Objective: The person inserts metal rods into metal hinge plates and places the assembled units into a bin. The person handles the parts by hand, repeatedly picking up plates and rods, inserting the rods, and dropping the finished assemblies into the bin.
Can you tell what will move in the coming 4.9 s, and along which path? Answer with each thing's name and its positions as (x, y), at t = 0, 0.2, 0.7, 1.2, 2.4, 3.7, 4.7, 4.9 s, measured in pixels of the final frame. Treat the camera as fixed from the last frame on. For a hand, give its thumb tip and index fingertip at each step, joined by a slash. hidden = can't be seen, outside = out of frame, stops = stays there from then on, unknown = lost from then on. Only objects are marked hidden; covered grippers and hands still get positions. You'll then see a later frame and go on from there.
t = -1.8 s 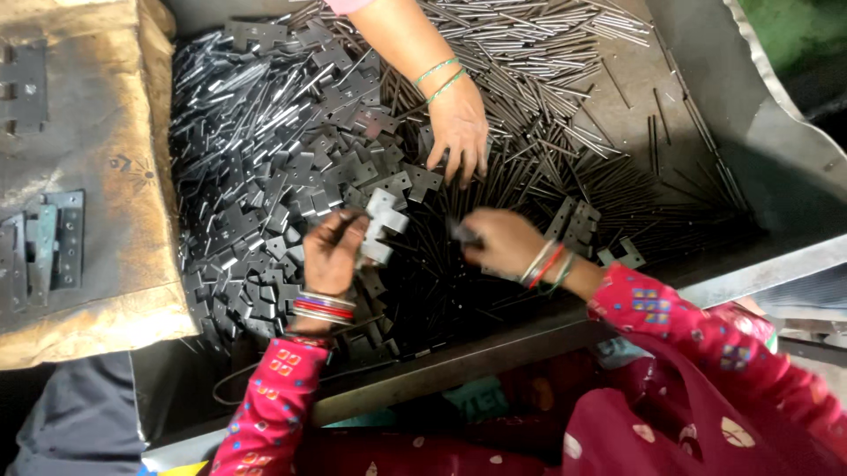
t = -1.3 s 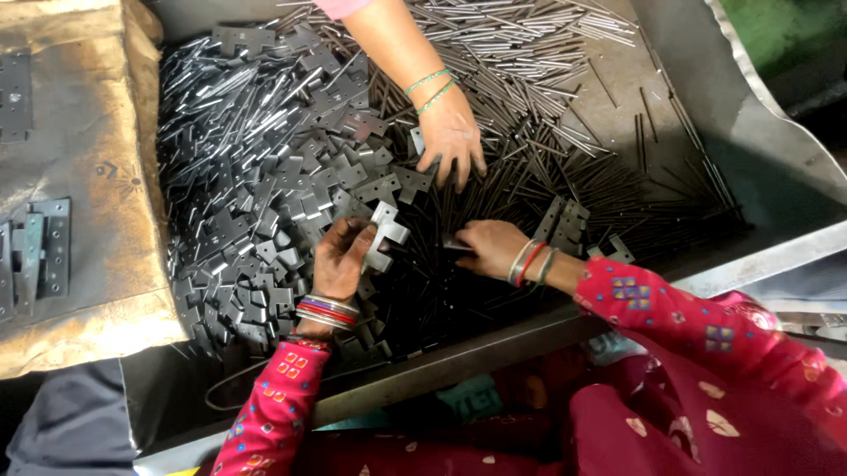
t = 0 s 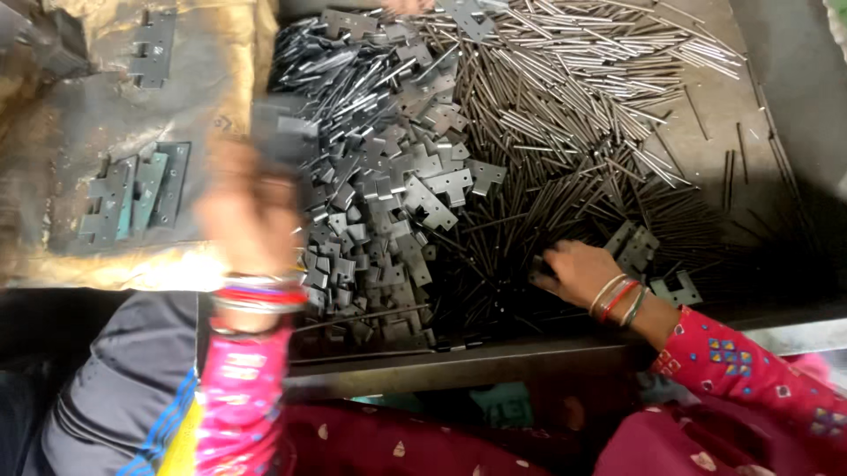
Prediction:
notched steel hinge plate: (282, 130) (65, 137) hidden hidden hidden hidden hidden hidden
steel hinge plate with two knuckles: (275, 143) (60, 147) hidden hidden hidden hidden hidden hidden
notched steel hinge plate: (540, 270) (539, 271) (544, 262) (607, 224) (523, 258) (463, 204) (175, 196) (175, 196)
steel hinge plate with two knuckles: hidden hidden hidden hidden (431, 219) (450, 214) hidden hidden
notched steel hinge plate: hidden hidden hidden hidden hidden hidden (670, 206) (698, 218)
left hand: (260, 190)/(266, 173) (83, 183)/(54, 169) (333, 191)/(328, 175) (422, 223)/(414, 209) (424, 220)/(427, 212) (436, 235)/(446, 207) (407, 237)/(418, 222) (399, 230)/(415, 212)
right hand: (534, 283)/(548, 264) (540, 286)/(548, 267) (540, 283)/(550, 268) (600, 207)/(577, 207) (524, 281)/(526, 262) (647, 239)/(659, 227) (720, 182)/(687, 186) (755, 161)/(666, 175)

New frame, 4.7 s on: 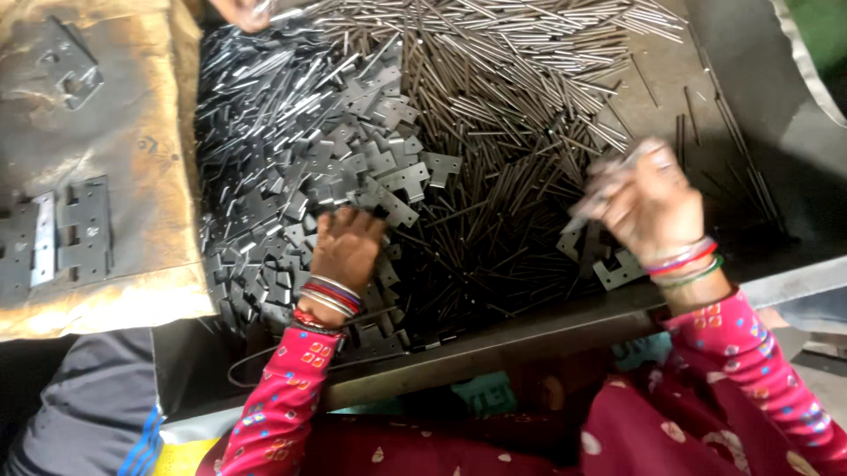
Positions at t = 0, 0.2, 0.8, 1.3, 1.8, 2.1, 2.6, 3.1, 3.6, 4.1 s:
notched steel hinge plate: (611, 185) (642, 193) (473, 264) (527, 231) (369, 189) (125, 173) (83, 238) stops
steel hinge plate with two knuckles: hidden hidden (356, 233) (434, 230) (361, 199) (117, 181) hidden hidden hidden hidden
notched steel hinge plate: hidden hidden hidden hidden hidden (579, 242) (574, 248) (578, 199) (470, 246) (516, 236)
steel hinge plate with two knuckles: hidden hidden hidden hidden hidden hidden hidden hidden (387, 218) (447, 232)
left hand: (363, 241)/(373, 225) (354, 235)/(368, 214) (362, 229)/(368, 217) (440, 245)/(433, 230) (352, 237)/(347, 195) (113, 227)/(103, 196) (335, 242)/(344, 219) (378, 220)/(380, 200) (368, 235)/(374, 195) (460, 262)/(450, 227)
right hand: (657, 156)/(627, 163) (688, 132)/(609, 152) (469, 285)/(468, 268) (506, 219)/(489, 226) (574, 225)/(592, 208) (587, 227)/(598, 204) (564, 241)/(571, 230) (562, 192)/(541, 194) (466, 263)/(468, 254) (500, 215)/(479, 226)

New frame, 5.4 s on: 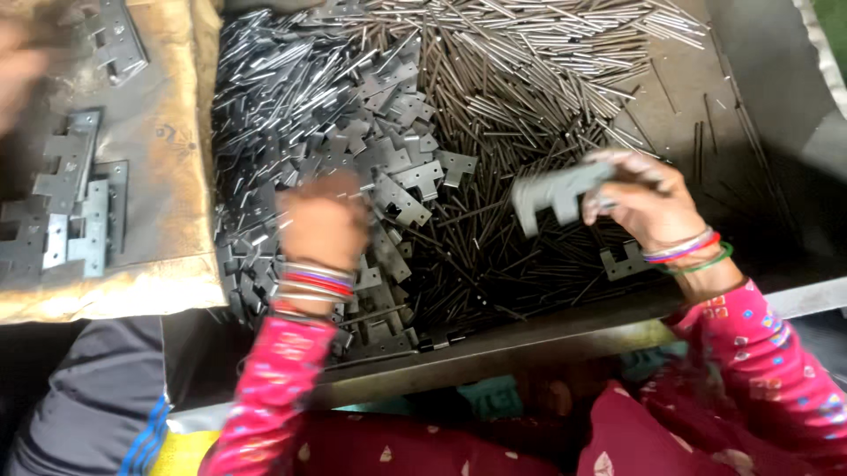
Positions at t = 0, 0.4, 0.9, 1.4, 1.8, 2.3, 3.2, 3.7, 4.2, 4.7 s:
notched steel hinge plate: (561, 192) (606, 202) (470, 279) (510, 249) (472, 242) (505, 261) (138, 134) (102, 126) hidden hidden
steel hinge plate with two knuckles: hidden hidden (401, 237) (333, 183) (462, 244) (495, 266) (132, 143) hidden hidden hidden
notched steel hinge plate: hidden hidden hidden hidden hidden hidden (548, 229) (549, 252) (586, 210) (476, 236)
left hand: (338, 204)/(336, 196) (415, 255)/(418, 248) (391, 222)/(375, 214) (340, 203)/(319, 175) (459, 272)/(457, 242) (479, 284)/(485, 258) (146, 164)/(122, 154) (209, 154)/(198, 146) (412, 251)/(393, 220) (407, 245)/(408, 230)
right hand: (607, 197)/(593, 172) (582, 215)/(565, 198) (477, 294)/(474, 277) (492, 235)/(472, 236) (483, 263)/(476, 237) (525, 216)/(534, 204) (558, 223)/(556, 203) (563, 245)/(556, 227) (577, 203)/(555, 198) (492, 250)/(486, 229)

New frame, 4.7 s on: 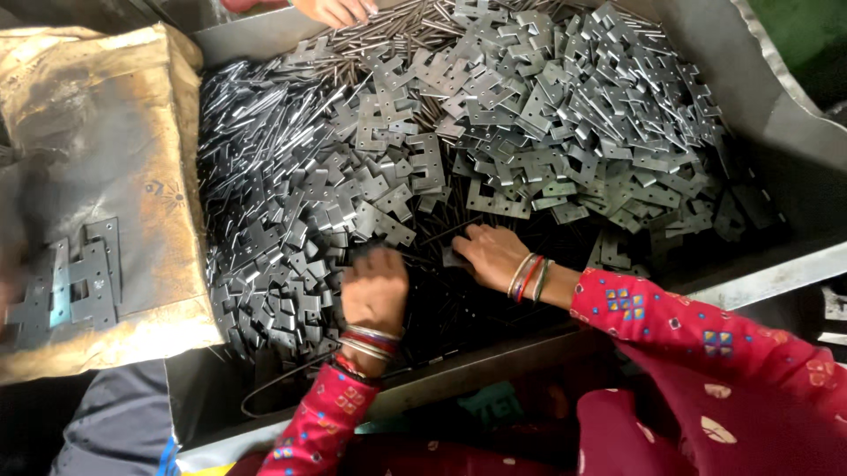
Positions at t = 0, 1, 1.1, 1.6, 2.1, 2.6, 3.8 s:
notched steel hinge plate: (455, 257) (513, 246) (464, 261) (136, 222) (107, 262) hidden hidden
steel hinge plate with two knuckles: (369, 251) (422, 254) (454, 270) (127, 233) hidden hidden hidden
notched steel hinge plate: hidden hidden hidden (493, 199) (493, 199) (575, 153) (481, 250)
left hand: (387, 273)/(385, 259) (414, 267)/(411, 252) (461, 282)/(449, 256) (148, 263)/(128, 249) (324, 239)/(308, 218) (369, 201)/(359, 182) (419, 276)/(404, 245)
right hand: (472, 268)/(464, 249) (500, 231)/(482, 231) (469, 245)/(457, 241) (521, 205)/(525, 183) (503, 186)/(506, 159) (608, 189)/(590, 144) (472, 224)/(458, 228)

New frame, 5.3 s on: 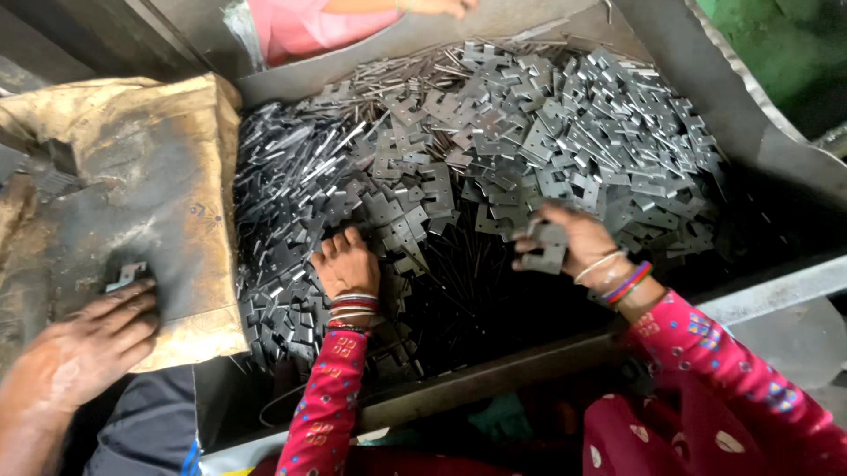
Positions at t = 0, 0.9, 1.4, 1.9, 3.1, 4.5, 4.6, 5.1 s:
notched steel hinge plate: (545, 246) (540, 202) (440, 269) (124, 264) hidden hidden hidden hidden
steel hinge plate with two knuckles: hidden (335, 251) (427, 279) (114, 271) hidden hidden hidden hidden
notched steel hinge plate: hidden hidden hidden hidden (512, 263) (166, 228) (124, 258) (141, 265)
steel hinge plate with two knuckles: hidden hidden hidden hidden (407, 250) (158, 235) (118, 262) hidden
notched steel hinge plate: hidden hidden hidden hidden hidden (559, 187) (557, 188) (530, 209)
left hand: (361, 250)/(349, 230) (334, 276)/(327, 249) (437, 301)/(429, 276) (127, 300)/(105, 297) (422, 251)/(398, 237) (185, 268)/(168, 250) (138, 286)/(124, 272) (416, 246)/(393, 225)
right hand: (544, 203)/(536, 212) (523, 187)/(511, 193) (437, 286)/(437, 264) (538, 255)/(521, 233) (495, 228)/(484, 249) (536, 229)/(552, 208) (547, 213)/(565, 197) (519, 224)/(518, 208)

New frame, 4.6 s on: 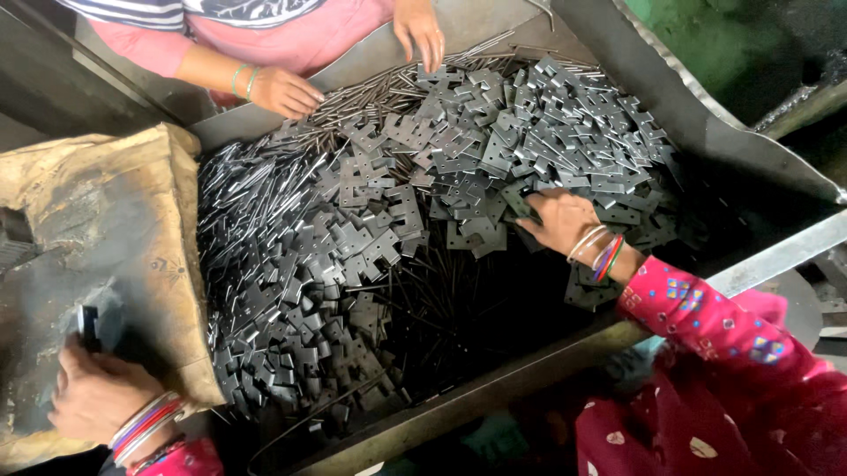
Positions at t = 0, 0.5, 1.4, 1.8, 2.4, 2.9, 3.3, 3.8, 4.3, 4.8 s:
notched steel hinge plate: (91, 325) (110, 330) hidden hidden hidden hidden hidden hidden hidden hidden
notched steel hinge plate: (523, 198) (499, 223) (454, 317) (532, 238) (398, 263) (105, 311) (107, 329) stops
steel hinge plate with two knuckles: hidden hidden hidden (385, 248) (394, 293) (94, 320) (90, 345) stops
notched steel hinge plate: hidden hidden hidden hidden hidden (464, 241) (480, 247) (478, 240) (462, 273) (456, 309)
steel hinge plate with two knuckles: hidden hidden hidden hidden hidden hidden hidden hidden (353, 290) (449, 321)
left hand: (108, 352)/(92, 339) (393, 271)/(368, 253) (402, 259)/(390, 239) (384, 250)/(379, 247) (383, 286)/(385, 269) (119, 314)/(89, 317) (354, 274)/(350, 266) (379, 279)/(374, 264) (341, 315)/(337, 285) (456, 326)/(441, 298)
right hand: (518, 223)/(533, 205) (490, 239)/(488, 222) (461, 336)/(454, 317) (511, 216)/(495, 225) (480, 275)/(472, 252) (487, 257)/(477, 244) (518, 231)/(507, 226) (466, 265)/(462, 260) (464, 291)/(468, 277) (454, 282)/(441, 289)

